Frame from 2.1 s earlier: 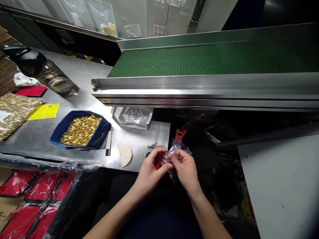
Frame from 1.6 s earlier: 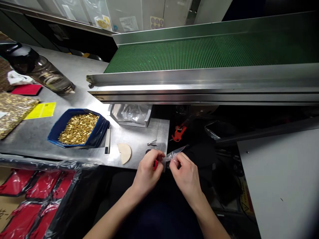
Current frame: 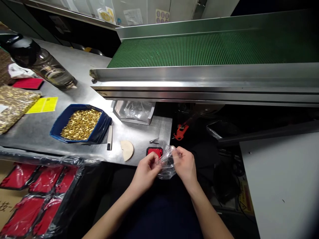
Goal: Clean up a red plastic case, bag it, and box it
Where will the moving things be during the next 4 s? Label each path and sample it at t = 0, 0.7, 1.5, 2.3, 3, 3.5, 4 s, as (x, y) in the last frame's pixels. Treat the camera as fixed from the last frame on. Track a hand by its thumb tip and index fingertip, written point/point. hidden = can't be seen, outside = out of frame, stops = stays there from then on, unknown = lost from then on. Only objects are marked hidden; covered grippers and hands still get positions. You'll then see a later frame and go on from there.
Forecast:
red plastic case with black trim: (155, 155) (157, 156) (165, 168) (163, 166) (162, 171) (163, 177) (162, 181)
clear plastic bag: (167, 163) (140, 168) (157, 158) (157, 157) (159, 165) (162, 172) (163, 180)
left hand: (162, 164)/(155, 166) (131, 158)/(127, 165) (151, 163)/(154, 158) (152, 166)/(152, 162) (165, 172)/(164, 178) (158, 172)/(157, 178) (153, 173)/(151, 180)
right hand: (171, 151)/(173, 159) (163, 163)/(161, 164) (168, 178)/(168, 180) (165, 176)/(166, 177) (163, 175)/(160, 174) (161, 185)/(163, 186) (170, 190)/(164, 190)

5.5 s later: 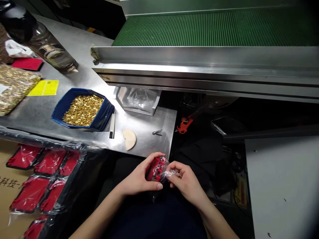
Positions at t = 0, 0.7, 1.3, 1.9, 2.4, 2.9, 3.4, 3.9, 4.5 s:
red plastic case with black trim: (157, 170) (159, 175) (159, 175) (152, 188) (150, 180) (172, 179) (153, 170) (156, 178) (163, 188)
clear plastic bag: (159, 171) (162, 175) (161, 176) (152, 186) (150, 180) (173, 179) (154, 171) (156, 181) (165, 190)
left hand: (163, 190)/(164, 156) (167, 198)/(168, 161) (166, 175)/(165, 170) (148, 171)/(150, 169) (149, 185)/(148, 159) (155, 196)/(162, 190) (144, 152)/(157, 159) (154, 171)/(161, 166) (163, 180)/(156, 152)
right hand: (166, 175)/(167, 174) (168, 177)/(169, 175) (163, 186)/(165, 178) (155, 198)/(155, 196) (158, 191)/(154, 195) (170, 159)/(167, 162) (159, 183)/(153, 187) (157, 173)/(154, 170) (165, 196)/(166, 182)

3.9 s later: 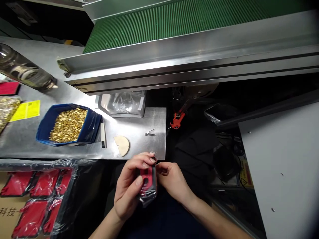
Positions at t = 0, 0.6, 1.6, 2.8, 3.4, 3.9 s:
red plastic case with black trim: (148, 181) (160, 188) outside hidden hidden hidden
clear plastic bag: (148, 184) (162, 190) outside hidden hidden hidden
pinch of small brass inserts: hidden hidden hidden hidden (51, 124) (151, 139)
left hand: (140, 176)/(147, 169) (158, 181)/(147, 154) outside (80, 125)/(80, 125) (59, 124)/(57, 125) (148, 135)/(151, 138)
right hand: (151, 175)/(148, 172) (164, 195)/(164, 181) (152, 191)/(144, 177) (200, 141)/(197, 138) (202, 140)/(200, 138) (178, 145)/(173, 140)

